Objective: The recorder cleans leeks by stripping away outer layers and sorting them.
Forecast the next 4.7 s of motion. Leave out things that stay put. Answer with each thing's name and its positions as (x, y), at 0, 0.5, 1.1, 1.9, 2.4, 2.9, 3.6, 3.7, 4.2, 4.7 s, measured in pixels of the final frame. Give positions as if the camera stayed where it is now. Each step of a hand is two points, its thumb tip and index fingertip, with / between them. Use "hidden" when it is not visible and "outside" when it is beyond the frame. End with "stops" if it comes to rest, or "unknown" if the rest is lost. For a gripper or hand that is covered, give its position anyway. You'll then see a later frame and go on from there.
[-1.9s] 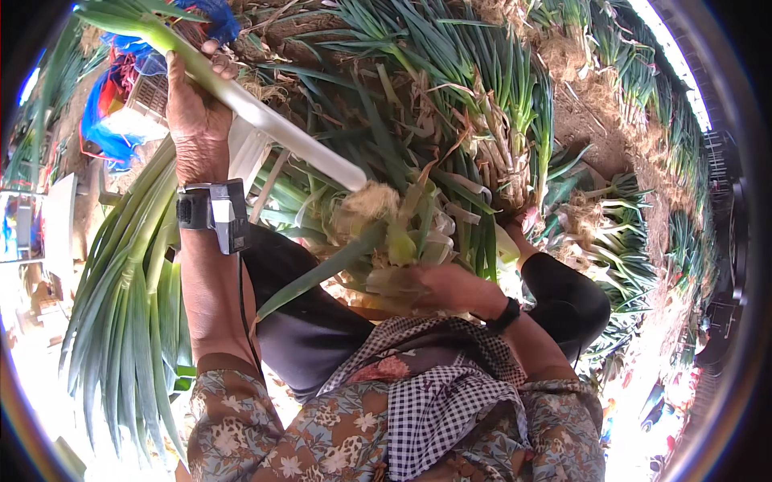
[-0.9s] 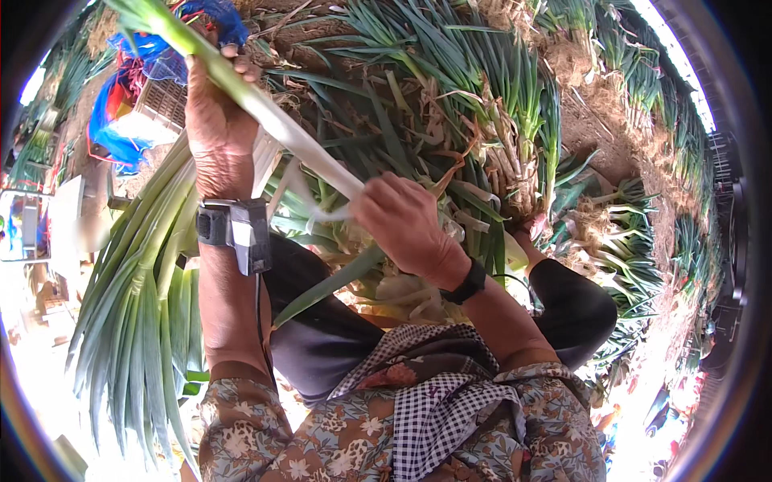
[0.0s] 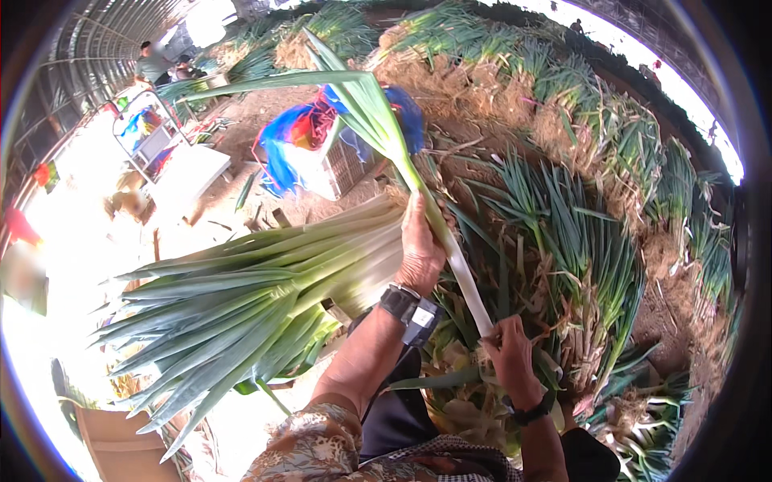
leek with a slender white stalk: (432, 217) (423, 210) (429, 226) (436, 234) (440, 237) (441, 232) (296, 170) (287, 199) (310, 239) (313, 237)
left hand: (417, 192)/(429, 195) (416, 195)/(422, 193) (419, 202)/(429, 210) (426, 199)/(431, 206) (433, 215)/(432, 207) (427, 205)/(430, 209) (234, 174)/(241, 154) (211, 209)/(237, 198) (281, 262)/(287, 242) (288, 276)/(289, 249)
right hand: (487, 342)/(498, 332) (478, 340)/(489, 333) (495, 328)/(504, 322) (489, 396)/(488, 391) (485, 347)/(495, 339) (483, 346)/(482, 328) (385, 187)/(383, 173) (369, 192)/(366, 186) (358, 238)/(365, 237) (357, 234)/(364, 237)

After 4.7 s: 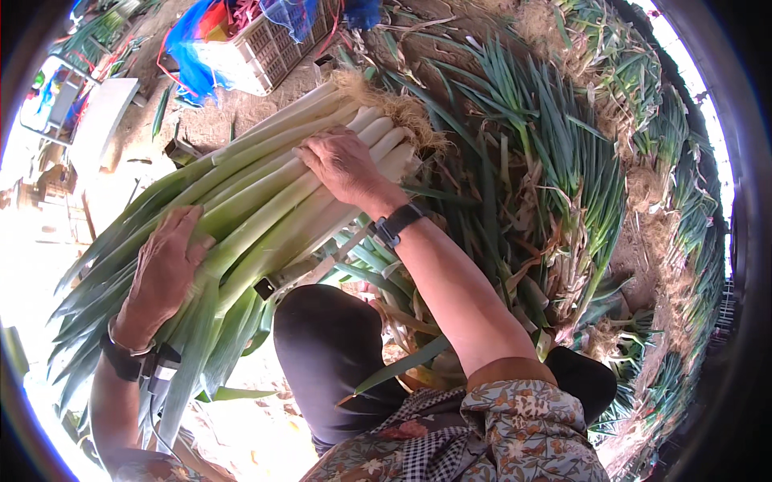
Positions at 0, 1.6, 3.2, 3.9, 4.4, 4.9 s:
leek with a curved white base: hidden hidden (430, 151) (555, 254) (574, 254) (576, 206)
left hand: (205, 248)/(196, 205) (531, 304)/(529, 279) (418, 58)/(426, 58) (538, 220)/(543, 193) (585, 226)/(579, 204) (544, 211)/(543, 207)
right hand: (297, 153)/(308, 153) (536, 277)/(546, 267) (502, 331)/(514, 315) (512, 360)/(494, 343) (512, 339)/(512, 324) (534, 286)/(551, 277)

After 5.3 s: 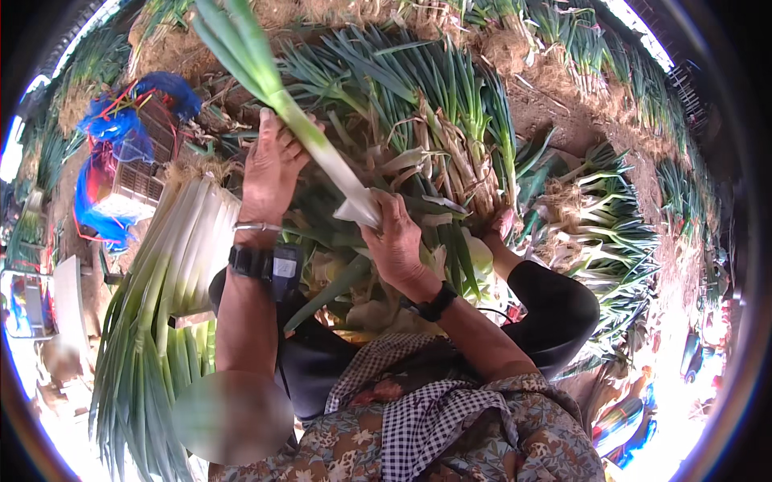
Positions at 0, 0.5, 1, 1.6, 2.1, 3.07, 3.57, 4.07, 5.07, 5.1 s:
leek with a curved white base: (308, 135) (301, 154) (334, 168) (347, 166) (353, 195) (346, 203) (329, 150) (277, 185) (216, 187) (208, 189)
left hand: (267, 118)/(282, 113) (277, 132)/(294, 118) (327, 166)/(320, 128) (357, 195)/(347, 159) (341, 221)/(347, 190) (348, 195)/(356, 192) (310, 168)/(295, 142) (244, 143)/(274, 134) (159, 141)/(224, 116) (151, 148)/(210, 119)
right hand: (364, 223)/(377, 192) (336, 203)/(339, 180) (360, 205)/(356, 192) (380, 199)/(372, 202) (377, 225)/(370, 219) (357, 301)/(353, 274) (350, 254)/(368, 229) (361, 261)/(354, 260) (371, 287)/(371, 276) (373, 289)/(370, 279)

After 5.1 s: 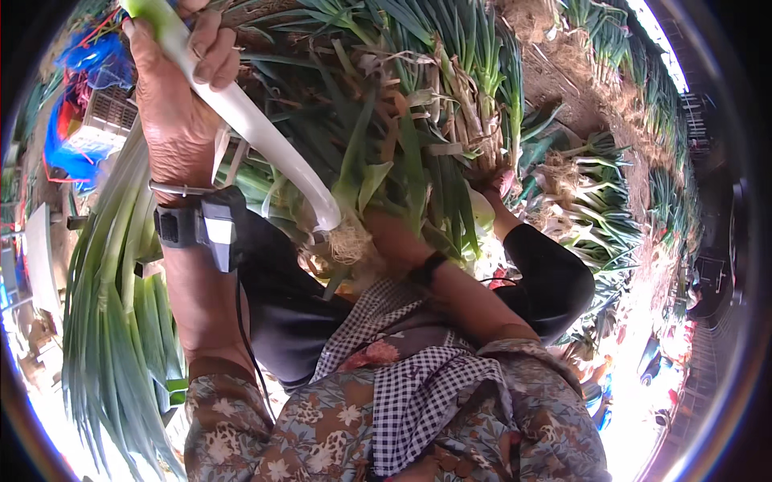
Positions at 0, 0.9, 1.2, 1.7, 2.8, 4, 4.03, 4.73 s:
leek with a curved white base: (207, 82) (208, 90) (222, 81) (250, 86) (274, 16) (100, 234) (103, 233) hidden
left hand: (142, 20)/outside (138, 35)/(198, 7) (156, 26)/(223, 3) (232, 19)/(240, 21) (254, 54)/(209, 11) (99, 259)/(94, 252) (101, 260)/(96, 250) (97, 260)/(96, 231)
right hand: (369, 231)/(367, 220) (331, 240)/(346, 216) (334, 235)/(348, 208) (332, 238)/(341, 212) (361, 140)/(372, 124) (134, 165)/(131, 152) (134, 170)/(133, 157) (195, 125)/(192, 116)

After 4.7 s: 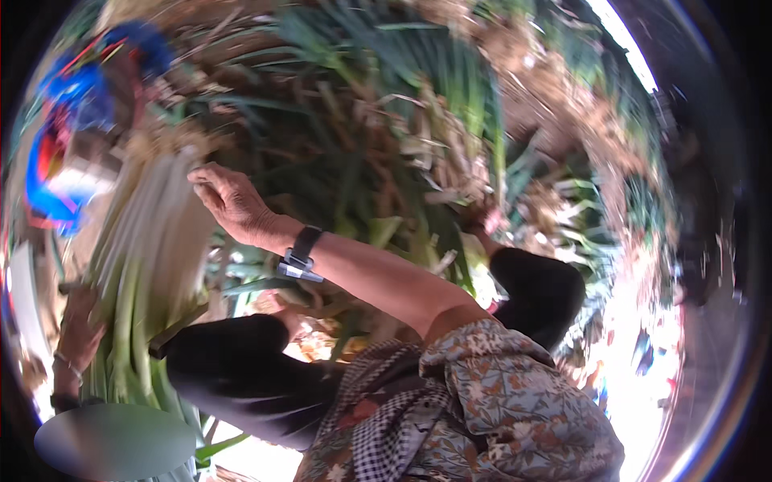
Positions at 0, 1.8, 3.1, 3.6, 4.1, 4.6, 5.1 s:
thick leek with fanned leaves: hidden (403, 138) (425, 50) (369, 149) (375, 167) (379, 172) (414, 191)
left hand: (99, 324)/(94, 292) (373, 101)/(372, 89) (414, 365)/(418, 361) (333, 71)/(356, 60) (351, 109)/(371, 106) (338, 111)/(371, 98) (400, 139)/(416, 135)
right hand: (199, 190)/(195, 180) (388, 307)/(392, 290) (456, 250)/(464, 230) (423, 249)/(415, 226) (401, 143)/(382, 142) (423, 195)/(423, 182) (615, 94)/(608, 89)

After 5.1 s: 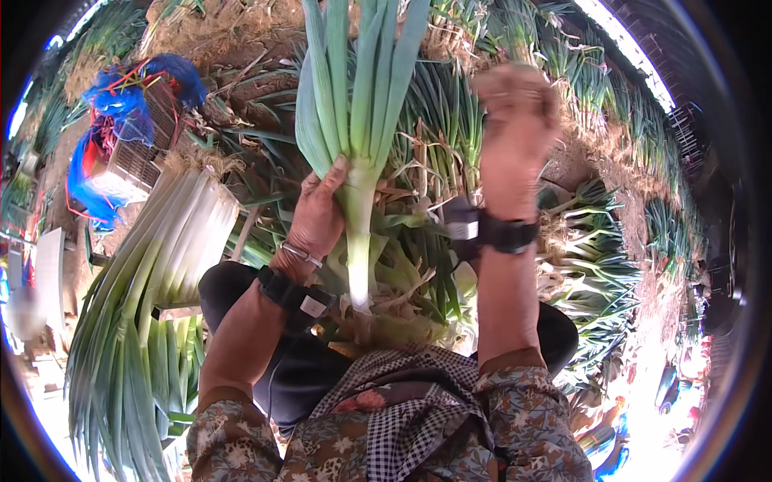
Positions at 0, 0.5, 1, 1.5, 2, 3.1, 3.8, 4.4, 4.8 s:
thick leek with fanned leaves: (358, 199) (316, 180) (318, 186) (288, 174) (283, 167) (310, 164) (269, 100) (320, 99) (303, 123)
left hand: (337, 156)/(363, 155) (267, 121)/(310, 107) (262, 122)/(315, 112) (231, 114)/(277, 101) (202, 114)/(243, 91) (289, 131)/(310, 132) (257, 156)/(314, 162) (292, 138)/(295, 124) (317, 134)/(320, 134)
right hand: (523, 78)/(514, 75) (358, 236)/(361, 206) (338, 230)/(348, 210) (345, 297)/(350, 287) (406, 322)/(403, 313) (355, 292)/(361, 285) (328, 306)/(313, 300) (319, 260)/(331, 244) (327, 270)/(339, 251)

